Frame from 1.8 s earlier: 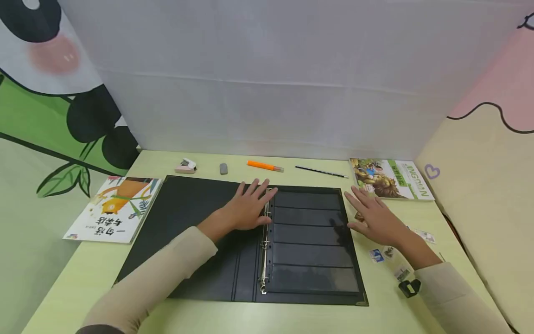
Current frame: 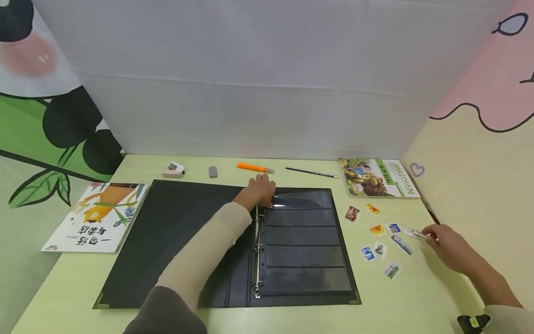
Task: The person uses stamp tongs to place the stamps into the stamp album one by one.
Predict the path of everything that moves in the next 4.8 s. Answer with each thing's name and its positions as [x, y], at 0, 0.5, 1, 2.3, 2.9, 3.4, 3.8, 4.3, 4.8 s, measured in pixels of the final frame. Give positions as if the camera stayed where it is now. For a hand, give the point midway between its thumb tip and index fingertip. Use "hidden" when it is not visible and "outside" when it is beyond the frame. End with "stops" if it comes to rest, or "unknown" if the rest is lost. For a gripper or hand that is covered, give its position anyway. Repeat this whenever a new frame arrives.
metal stamp tongs: [421, 235] [383, 211] [371, 208] [365, 211] [357, 210] [359, 197] [339, 177] [312, 174] [294, 189]
reddish-brown stamp: [352, 213] [352, 213] [352, 213] [352, 213] [348, 217] [349, 207] [328, 184] [299, 181] [285, 196]
orange-yellow stamp: [373, 209] [373, 209] [367, 206] [362, 208] [365, 210] stops
right hand: [416, 237] [375, 213] [363, 209] [358, 210] [351, 209] [353, 198] [335, 178] [306, 175] [287, 186]

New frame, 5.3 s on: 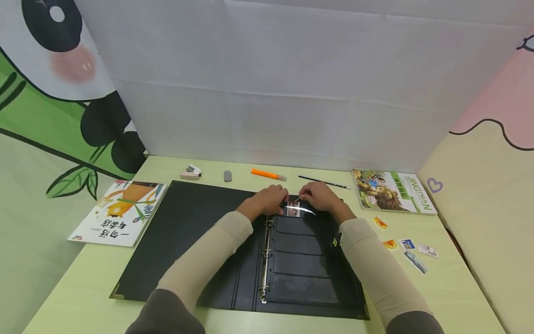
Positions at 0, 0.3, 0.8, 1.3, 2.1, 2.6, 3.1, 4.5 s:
metal stamp tongs: [299, 198] [299, 198] [327, 192] [367, 205] [394, 223] [388, 221] [383, 208] [327, 203]
orange-yellow stamp: [380, 223] [380, 223] [380, 223] [380, 223] [380, 222] [373, 220] [368, 207] [318, 212]
right hand: [292, 196] [294, 196] [321, 192] [360, 204] [389, 222] [382, 220] [377, 207] [321, 200]

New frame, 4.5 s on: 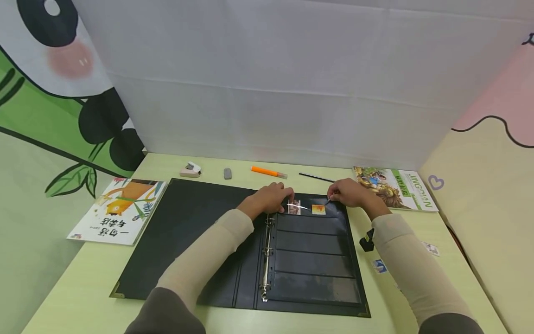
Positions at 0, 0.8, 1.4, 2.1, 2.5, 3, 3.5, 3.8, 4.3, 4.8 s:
metal stamp tongs: [328, 201] [334, 195] [390, 218] [405, 235] [405, 236] [404, 234] [409, 244] [404, 242] [400, 221] [357, 201]
orange-yellow stamp: [391, 241] [391, 241] [391, 241] [391, 241] [394, 241] [392, 243] [391, 243] [389, 242] [383, 223] [342, 201]
left hand: [281, 205] [281, 203] [280, 215] [279, 223] [279, 221] stops
right hand: [321, 198] [328, 194] [383, 217] [399, 233] [398, 234] [397, 234] [403, 242] [398, 239] [394, 221] [351, 199]

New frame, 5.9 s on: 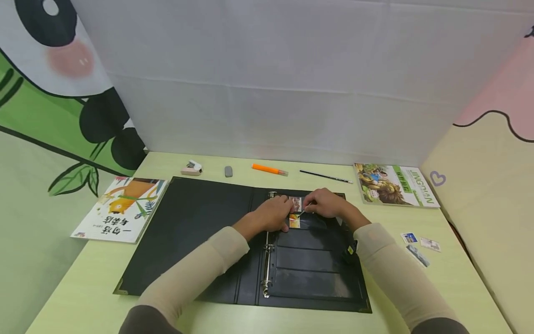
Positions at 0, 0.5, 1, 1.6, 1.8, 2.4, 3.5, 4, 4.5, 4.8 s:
metal stamp tongs: [303, 212] [318, 203] [385, 210] [424, 234] [420, 233] [414, 216] [332, 196] [320, 211] [320, 208] [339, 205]
dark blue stamp with white border: [410, 238] [410, 238] [410, 238] [410, 238] [408, 236] [397, 221] [323, 206] [315, 222] stops
right hand: [295, 209] [311, 201] [377, 210] [417, 233] [413, 233] [405, 215] [326, 197] [314, 209] [314, 207] [332, 204]

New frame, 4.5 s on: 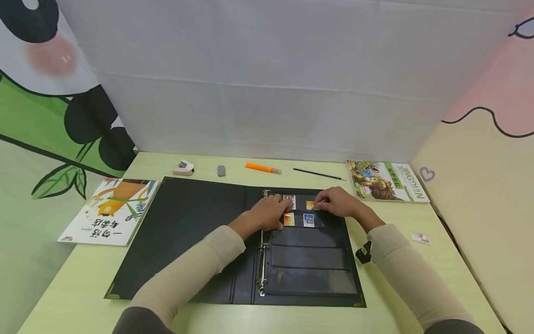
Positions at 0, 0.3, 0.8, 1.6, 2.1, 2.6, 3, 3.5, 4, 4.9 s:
metal stamp tongs: [315, 206] [333, 203] [374, 226] [381, 246] [377, 245] [374, 220] [336, 206] [307, 211] [295, 226] [362, 221]
bright blue and white stamp: [373, 256] [373, 256] [373, 256] [373, 256] [371, 255] [363, 230] [325, 215] [298, 222] [292, 238] [292, 237]
left hand: [279, 216] [280, 216] [276, 229] [277, 232] stops
right hand: [309, 205] [326, 202] [367, 225] [374, 244] [370, 243] [366, 220] [329, 205] [299, 210] [289, 223] [355, 220]

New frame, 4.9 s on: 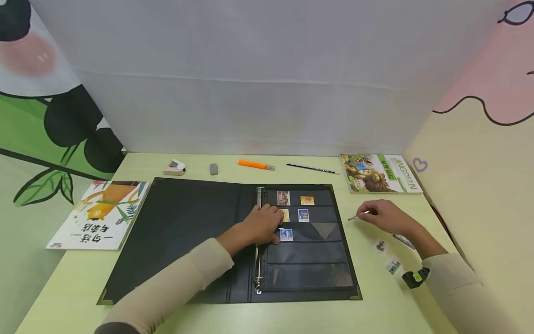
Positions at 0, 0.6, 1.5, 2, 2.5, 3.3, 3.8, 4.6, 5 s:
metal stamp tongs: [355, 216] [400, 239] [388, 238] [389, 238] [387, 243] [394, 240] [385, 245] [387, 244] [402, 250]
white stamp with dark figure: [380, 247] [380, 247] [377, 248] [375, 250] [374, 251] [372, 253] [371, 252] stops
right hand: [349, 215] [391, 237] [383, 237] [383, 237] [382, 241] [389, 240] [381, 243] [382, 242] [395, 249]

